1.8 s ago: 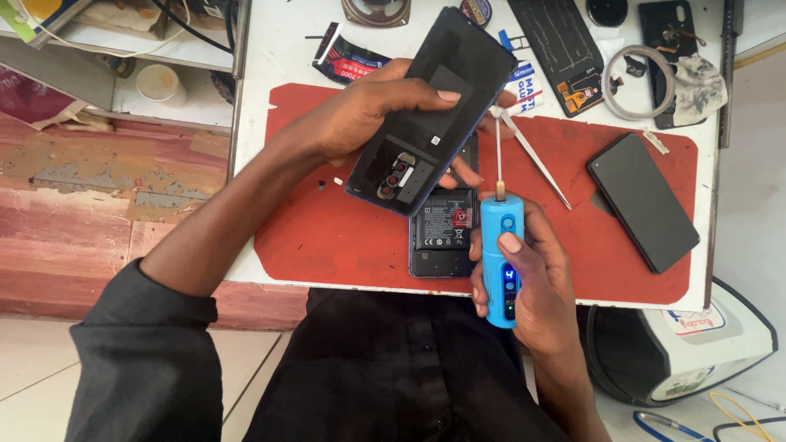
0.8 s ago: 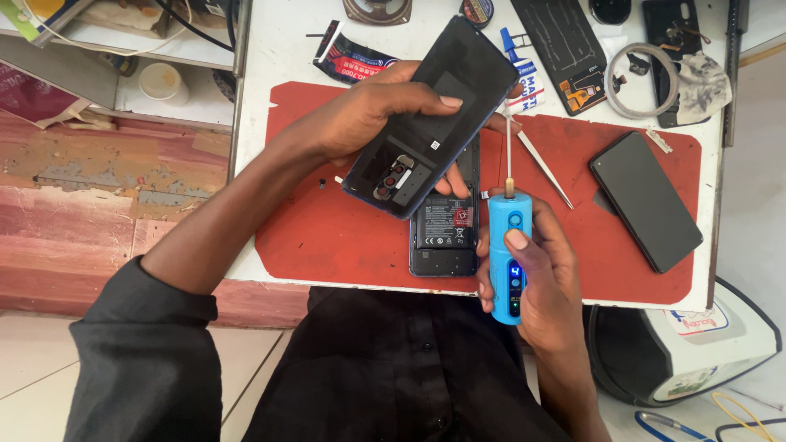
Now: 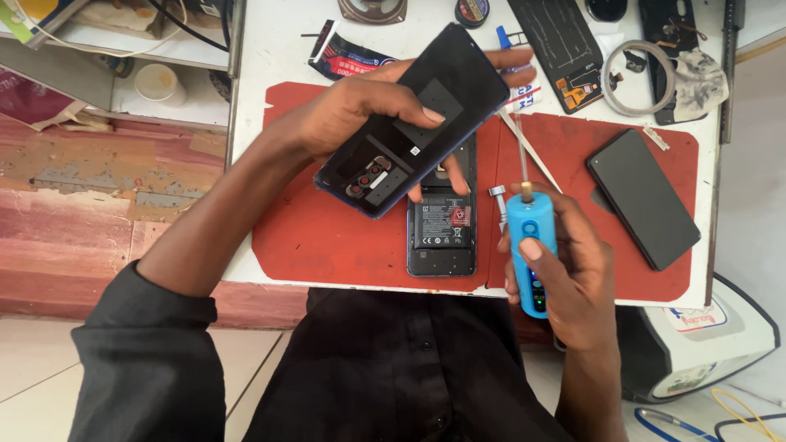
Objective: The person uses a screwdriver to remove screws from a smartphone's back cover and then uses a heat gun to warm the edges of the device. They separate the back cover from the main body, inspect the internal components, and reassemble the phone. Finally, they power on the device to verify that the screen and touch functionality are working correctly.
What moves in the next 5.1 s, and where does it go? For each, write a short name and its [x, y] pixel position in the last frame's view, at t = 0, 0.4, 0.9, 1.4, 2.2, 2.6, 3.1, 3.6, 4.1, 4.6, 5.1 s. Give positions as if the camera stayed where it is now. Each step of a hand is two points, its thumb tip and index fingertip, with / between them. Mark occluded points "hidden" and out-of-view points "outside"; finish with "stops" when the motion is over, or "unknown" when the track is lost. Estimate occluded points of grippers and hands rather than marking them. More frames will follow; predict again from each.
dark phone back cover: [413, 120] [413, 122] [405, 143] [395, 155] [390, 177] [427, 130] [438, 80] [407, 58] [419, 72] [425, 79] [429, 82]
blue electric rotary tool with metal tip: [534, 250] [536, 251] [556, 250] [536, 244] [553, 207] [537, 205] [493, 217] [487, 277] [493, 275] [499, 272] [498, 265]
left hand: [435, 121]/[509, 50] [431, 117]/[487, 96] [427, 131]/[491, 57] [435, 124]/[516, 114] [435, 118]/[500, 76] [388, 20]/[507, 28] [467, 110]/[504, 35] [419, 72]/[480, 16] [430, 97]/[491, 70] [435, 107]/[487, 108] [440, 113]/[485, 119]
right hand: [525, 239]/[522, 194] [526, 237]/[523, 192] [540, 238]/[547, 191] [515, 241]/[523, 194] [533, 194]/[544, 157] [516, 179]/[531, 143] [472, 182]/[478, 157] [473, 266]/[475, 198] [474, 258]/[477, 204] [477, 259]/[478, 206] [476, 250]/[478, 200]

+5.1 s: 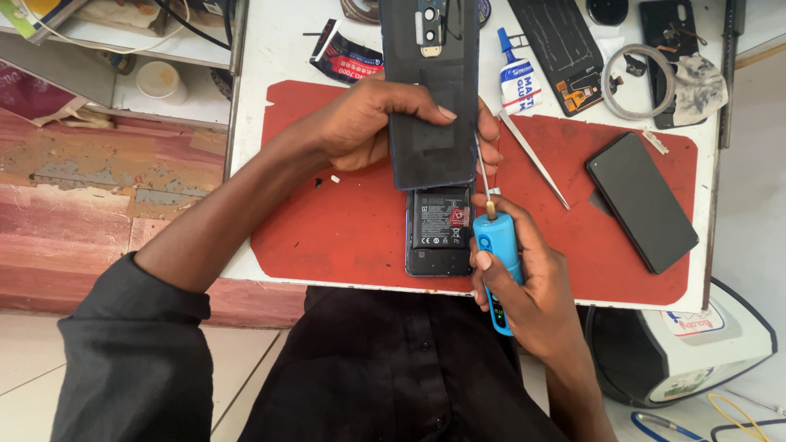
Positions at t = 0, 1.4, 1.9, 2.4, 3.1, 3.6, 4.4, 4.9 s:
dark phone back cover: [431, 83] [439, 94] [441, 93] [439, 95] [446, 106] [448, 111] [445, 116] [448, 126]
blue electric rotary tool with metal tip: [499, 268] [503, 267] [502, 266] [517, 260] [506, 257] [506, 254] [507, 257] [513, 252]
left hand: [443, 115]/[487, 122] [445, 137]/[495, 136] [448, 139]/[498, 137] [445, 142]/[504, 111] [446, 151]/[492, 129] [449, 160]/[498, 132] [450, 159]/[512, 83] [452, 169]/[517, 106]
right hand: [477, 252]/[479, 202] [482, 250]/[488, 203] [481, 248]/[485, 203] [495, 241]/[500, 197] [484, 243]/[492, 200] [488, 236]/[497, 193] [483, 246]/[492, 195] [490, 234]/[502, 188]

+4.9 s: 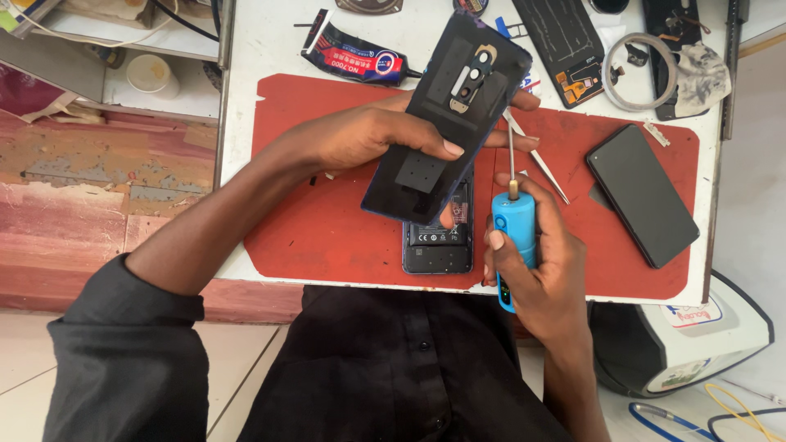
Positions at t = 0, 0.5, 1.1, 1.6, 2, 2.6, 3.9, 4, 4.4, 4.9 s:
dark phone back cover: [446, 118] [444, 107] [440, 97] [445, 97] [444, 99] [447, 110] [443, 117] [443, 115] [442, 109] [444, 118]
blue electric rotary tool with metal tip: [513, 248] [504, 253] [549, 240] [506, 236] [516, 239] [513, 233] [517, 228] [517, 228] [517, 243] [518, 239]
left hand: [450, 163]/[518, 96] [452, 149]/[519, 81] [439, 142]/[502, 80] [445, 153]/[514, 77] [450, 154]/[517, 66] [467, 125]/[520, 69] [462, 134]/[506, 102] [462, 132]/[506, 100] [462, 115]/[501, 80] [464, 120]/[503, 104]
right hand: [490, 230]/[502, 182] [480, 239]/[492, 190] [531, 215]/[544, 168] [485, 222]/[506, 169] [491, 225]/[513, 169] [488, 215]/[510, 163] [493, 211]/[516, 155] [491, 212]/[514, 156] [493, 228]/[506, 176] [494, 223]/[509, 176]

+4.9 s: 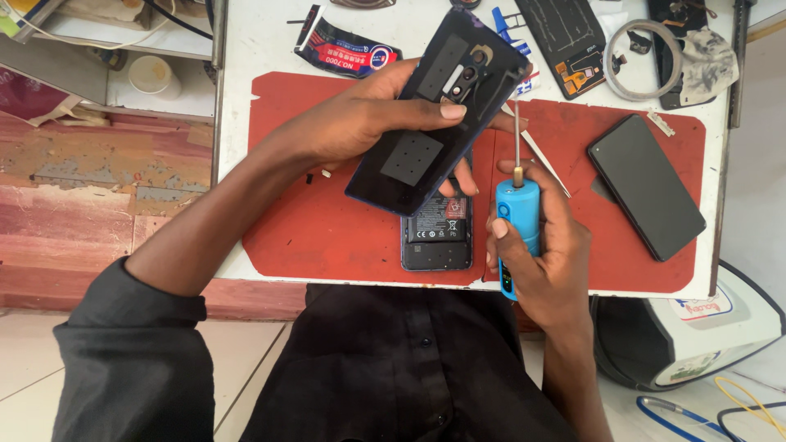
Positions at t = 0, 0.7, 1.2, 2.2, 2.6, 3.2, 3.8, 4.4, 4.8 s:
dark phone back cover: [437, 112] [439, 124] [349, 84] [266, 167] stops
blue electric rotary tool with metal tip: [517, 233] [524, 229] [568, 250] [517, 260] [502, 250] [512, 256] [462, 316] [471, 295] [474, 291]
opened smartphone with exposed battery: [437, 209] [437, 209] [437, 209] [437, 209] [433, 209] [440, 215] [401, 221] [398, 230] [402, 229]
left hand: [457, 113]/[499, 96] [455, 124]/[495, 112] [358, 41]/outside [264, 142]/[231, 90] [429, 155]/[398, 106] [366, 130]/[435, 110] [379, 131]/[446, 107] [389, 139]/[457, 120] [390, 143]/[454, 123]
right hand: [492, 217]/[507, 170] [501, 211]/[517, 161] [554, 226]/[564, 175] [491, 234]/[504, 185] [445, 276]/[485, 212] [453, 274]/[497, 212] [448, 344]/[428, 281] [455, 316]/[441, 264] [463, 320]/[442, 265]

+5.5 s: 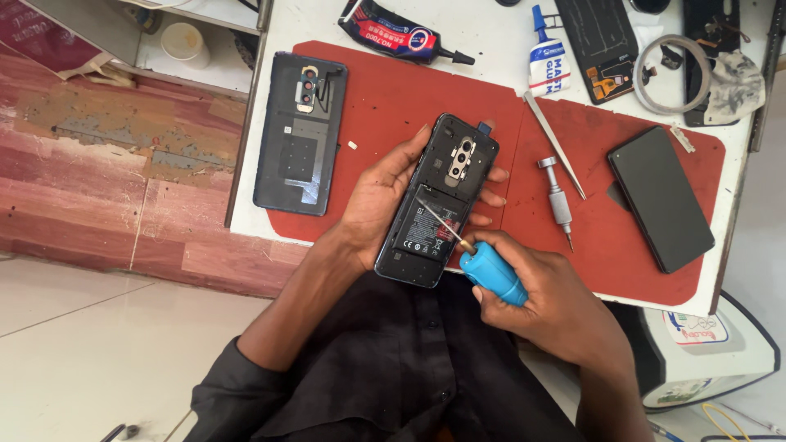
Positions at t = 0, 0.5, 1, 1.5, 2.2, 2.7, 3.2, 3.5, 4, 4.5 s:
blue electric rotary tool with metal tip: [494, 273] [501, 252] [506, 245] [507, 258] [521, 255] [514, 254] [504, 297] [484, 312] [484, 318] [475, 328]
opened smartphone with exposed battery: [436, 201] [438, 203] [437, 204] [436, 207] [437, 210] [436, 211] [433, 200] [427, 186] [430, 188] [419, 205]
left hand: [418, 128]/[490, 151] [420, 131]/[494, 150] [421, 127]/[489, 123] [418, 123]/[491, 128] [421, 123]/[494, 128] [415, 125]/[495, 137] [396, 117]/[479, 110] [371, 112]/[454, 93] [373, 122]/[453, 97] [327, 131]/[445, 134]
right hand: [474, 297]/[470, 237] [479, 272]/[478, 220] [484, 266]/[481, 209] [486, 281]/[486, 222] [498, 275]/[498, 210] [495, 276]/[490, 217] [482, 304]/[465, 249] [455, 311]/[435, 268] [456, 319]/[434, 276] [453, 335]/[427, 286]

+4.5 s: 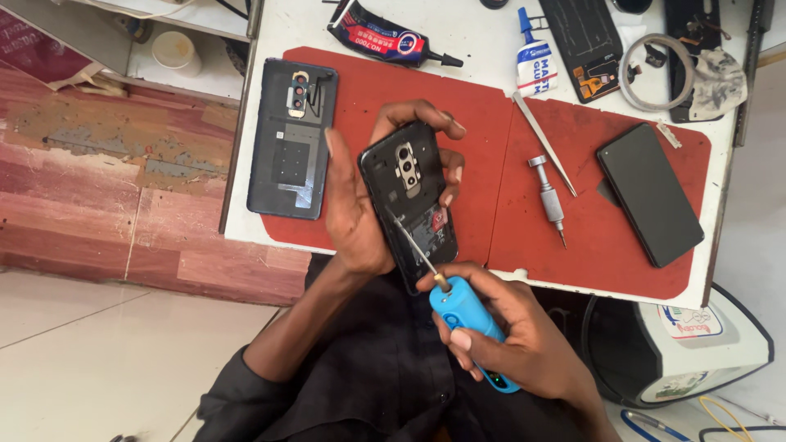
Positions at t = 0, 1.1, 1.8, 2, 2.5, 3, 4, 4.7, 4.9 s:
blue electric rotary tool with metal tip: [470, 327] [493, 305] [493, 286] [492, 284] [496, 279] [510, 300] [605, 262] [704, 278] [763, 336]
opened smartphone with exposed battery: [411, 206] [431, 241] [425, 257] [423, 257] [424, 251] [325, 151] [510, 238] [520, 198] [464, 186]
left hand: [318, 136]/[434, 136] [461, 188]/[481, 191] [454, 183]/[474, 190] [447, 181]/[464, 190] [440, 167]/[457, 175] [307, 102]/[291, 71] [590, 265]/[602, 246] [567, 208]/[628, 181] [559, 170]/[582, 149]
right hand: [448, 333]/[422, 287] [477, 302]/[463, 248] [463, 299]/[474, 237] [460, 295]/[478, 235] [459, 285]/[483, 231] [478, 291]/[508, 245] [609, 232]/[626, 193] [674, 213]/[759, 246] outside

